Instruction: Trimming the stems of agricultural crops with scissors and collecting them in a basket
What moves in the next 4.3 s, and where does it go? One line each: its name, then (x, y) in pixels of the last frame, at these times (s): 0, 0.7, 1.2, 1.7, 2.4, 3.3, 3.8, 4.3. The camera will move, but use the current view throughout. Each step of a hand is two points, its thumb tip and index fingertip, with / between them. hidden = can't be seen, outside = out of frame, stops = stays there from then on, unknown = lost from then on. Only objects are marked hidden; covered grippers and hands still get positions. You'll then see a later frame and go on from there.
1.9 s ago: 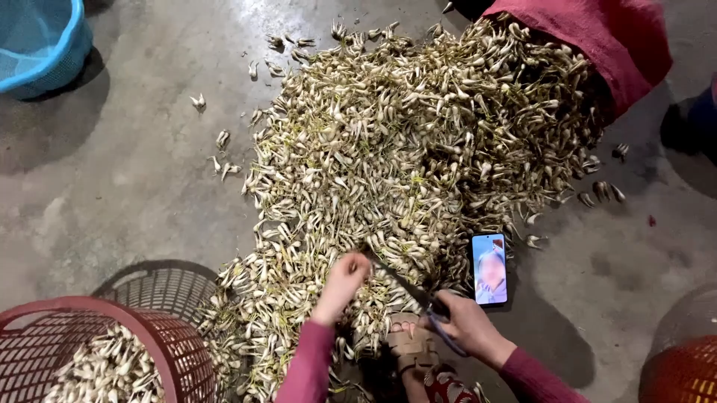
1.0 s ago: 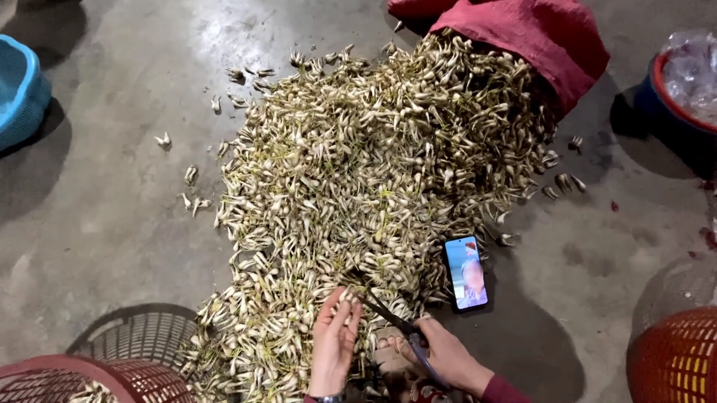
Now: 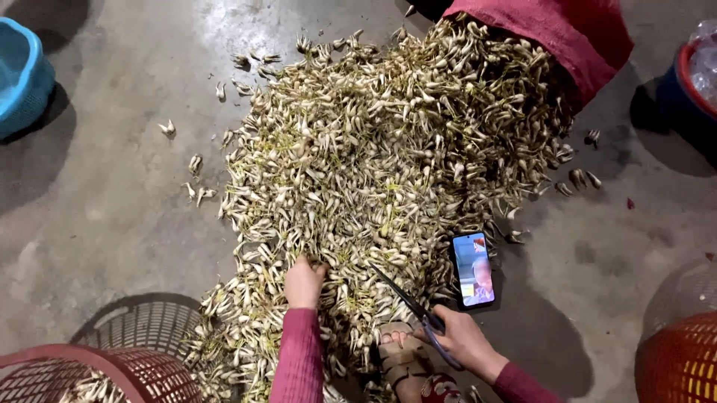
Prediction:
scissors with purple handles: (417, 310) (403, 323) (404, 325) (409, 315) (403, 321) (407, 312) (412, 308) (416, 306)
small white bulb with stem: (315, 263) (349, 294) (356, 298) hidden hidden hidden hidden hidden
small white bulb with stem: hidden hidden hidden (319, 276) (342, 304) hidden hidden hidden
handful of white bulbs: hidden hidden hidden hidden hidden hidden (300, 297) (263, 312)
left hand: (323, 266)/(314, 265) (347, 302)/(348, 283) (355, 303)/(356, 289) (322, 283)/(319, 278) (343, 308)/(351, 296) unknown
right hand: (416, 333)/(440, 331) (401, 347)/(414, 322) (403, 349)/(421, 342) (407, 338)/(432, 337) (404, 345)/(423, 329) (409, 333)/(421, 326) (409, 330)/(432, 322) (411, 327)/(435, 326)

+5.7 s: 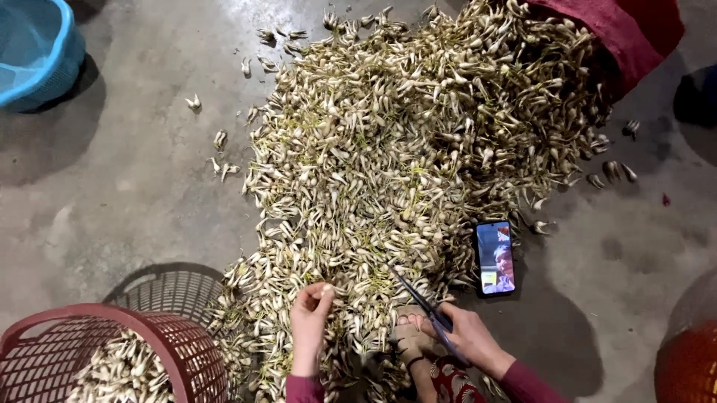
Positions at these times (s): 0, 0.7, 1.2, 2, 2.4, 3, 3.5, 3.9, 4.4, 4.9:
scissors with purple handles: (430, 311) (403, 326) (407, 324) (427, 309) (428, 307) (420, 313) (406, 314) (420, 298) (416, 301) (397, 312)
small white bulb with stem: (326, 290) (352, 303) (358, 315) hidden hidden hidden hidden hidden hidden hidden
small white bulb with stem: hidden hidden hidden hidden (310, 282) (347, 285) (363, 305) hidden hidden hidden
small white bulb with stem: hidden hidden hidden hidden hidden hidden hidden (305, 260) (320, 278) (349, 309)
left hand: (333, 292)/(330, 287) (349, 304)/(350, 290) (361, 320)/(366, 303) (322, 279)/(322, 282) (317, 303)/(306, 285) (340, 289)/(349, 279) (356, 306)/(366, 298) (317, 263)/(310, 267) (325, 281)/(325, 275) (353, 316)/(361, 305)
right hand: (422, 328)/(443, 332) (410, 355)/(422, 327) (413, 352)/(426, 325) (425, 334)/(447, 328) (428, 333)/(452, 323) (419, 336)/(436, 326) (408, 337)/(431, 327) (417, 323)/(441, 318) (415, 326)/(438, 320) (402, 338)/(428, 321)

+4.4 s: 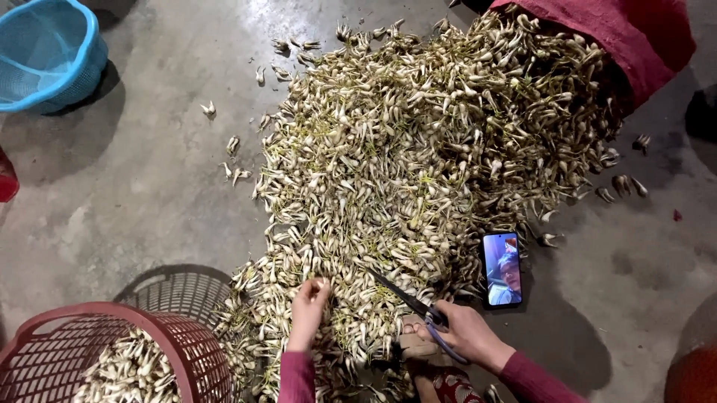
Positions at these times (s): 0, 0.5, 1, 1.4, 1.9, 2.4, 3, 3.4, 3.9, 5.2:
scissors with purple handles: (419, 308) (399, 319) (423, 304) (413, 303) (409, 314) (388, 320) (413, 296) (404, 297) (399, 301) (400, 289)
small white bulb with stem: (323, 284) (352, 316) hidden hidden hidden hidden hidden hidden hidden hidden
small white bulb with stem: hidden hidden hidden (290, 257) (324, 289) (340, 309) hidden hidden hidden hidden
small white bulb with stem: hidden hidden hidden hidden hidden hidden hidden (298, 261) (324, 277) hidden
left hand: (328, 288)/(328, 282) (356, 322)/(363, 311) outside (301, 269)/(294, 266) (314, 295)/(320, 286) (346, 314)/(341, 299) (296, 259)/(295, 260) (302, 270)/(300, 268) (321, 279)/(325, 274) (316, 264)/(313, 263)
right hand: (418, 333)/(440, 327) (405, 345)/(430, 328) (420, 327)/(444, 320) (412, 332)/(433, 320) (406, 337)/(426, 332) (390, 345)/(412, 332) (410, 319)/(434, 318) (405, 323)/(426, 317) (402, 326)/(419, 315) (401, 311)/(420, 305)

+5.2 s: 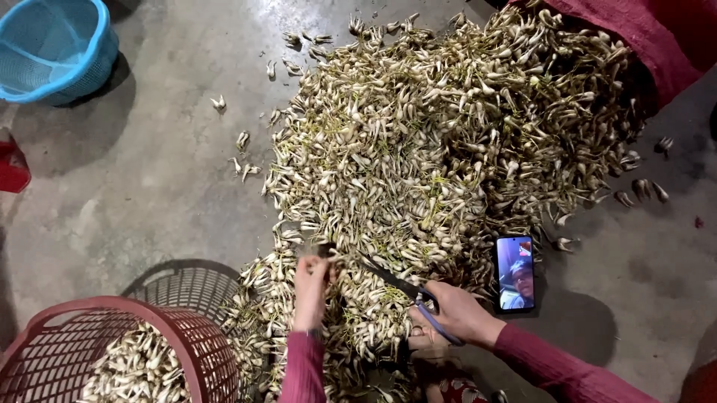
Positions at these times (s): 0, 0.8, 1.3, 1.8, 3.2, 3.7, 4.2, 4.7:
scissors with purple handles: (411, 291) (407, 296) (398, 300) (392, 308) (436, 287) (415, 299) (412, 251) (395, 281)
small white bulb with stem: hidden hidden (321, 282) (341, 305) hidden hidden hidden hidden
small white bulb with stem: hidden hidden hidden hidden (372, 274) (360, 298) hidden hidden
small white bulb with stem: hidden hidden hidden hidden hidden hidden (269, 260) (321, 274)
left hand: (327, 262)/(323, 260) (305, 278)/(307, 276) (314, 279)/(324, 281) (356, 307)/(361, 307) (376, 287)/(370, 264) (361, 308)/(366, 301) (271, 271)/(272, 262) (322, 280)/(329, 271)
right hand: (411, 313)/(430, 308) (408, 319)/(428, 314) (404, 325)/(421, 310) (393, 335)/(419, 315) (436, 309)/(456, 298) (421, 325)/(445, 309) (417, 277)/(433, 270) (402, 304)/(421, 288)

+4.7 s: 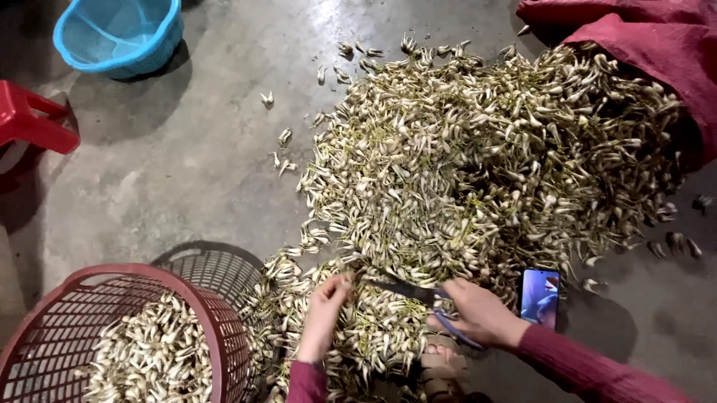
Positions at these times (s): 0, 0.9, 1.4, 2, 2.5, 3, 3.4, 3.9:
scissors with purple handles: (421, 294) (432, 286) (440, 283) (435, 289) (425, 308) (411, 320) (421, 311) (431, 299)
small white bulb with stem: hidden hidden hidden (304, 245) (322, 284) (363, 321) hidden hidden
left hand: (350, 283)/(356, 276) (326, 307)/(316, 279) (295, 271)/(293, 271) (307, 250)/(295, 250) (329, 295)/(320, 283) (371, 327)/(373, 321) (229, 341)/(216, 323) (281, 266)/(279, 261)
right hand: (427, 319)/(447, 305) (436, 311)/(453, 303) (441, 307)/(464, 302) (434, 313)/(458, 306) (427, 329)/(443, 324) (419, 346)/(439, 326) (425, 336)/(441, 329) (431, 323)/(452, 319)

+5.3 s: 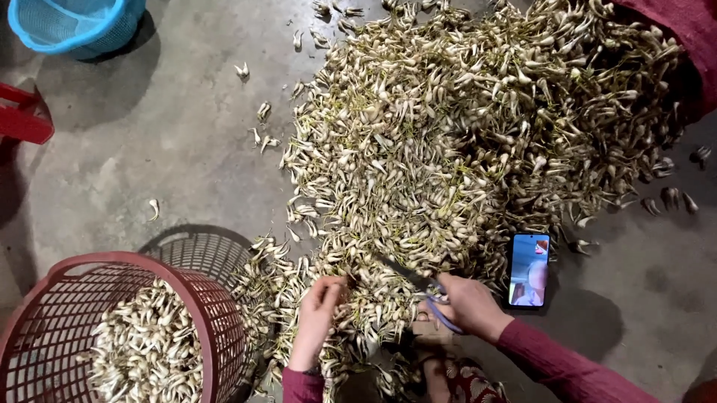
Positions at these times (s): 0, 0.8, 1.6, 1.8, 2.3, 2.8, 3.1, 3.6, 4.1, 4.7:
scissors with purple handles: (419, 281) (441, 283) stops
small white bulb with stem: (339, 287) (333, 300) (348, 324) (348, 323) hidden hidden hidden hidden hidden hidden
small white bulb with stem: hidden hidden hidden hidden hidden (360, 294) (367, 316) (390, 353) (396, 352) (418, 343)
left hand: (338, 288)/(348, 283) (336, 306)/(344, 297) (351, 329)/(359, 320) (351, 328)/(359, 319) (333, 320)/(344, 287) (376, 320)/(373, 309) (371, 328)/(366, 315) (382, 356)/(384, 338) (392, 363)/(393, 344) (418, 353)/(420, 333)
right hand: (423, 304)/(446, 299) (539, 294)/(567, 290) (535, 288)/(554, 287) (530, 288)/(551, 287) (524, 288)/(550, 287) (527, 288)/(550, 288) (531, 286)/(552, 287) (539, 292)/(556, 289) (543, 298)/(558, 294) (485, 312)/(493, 303)

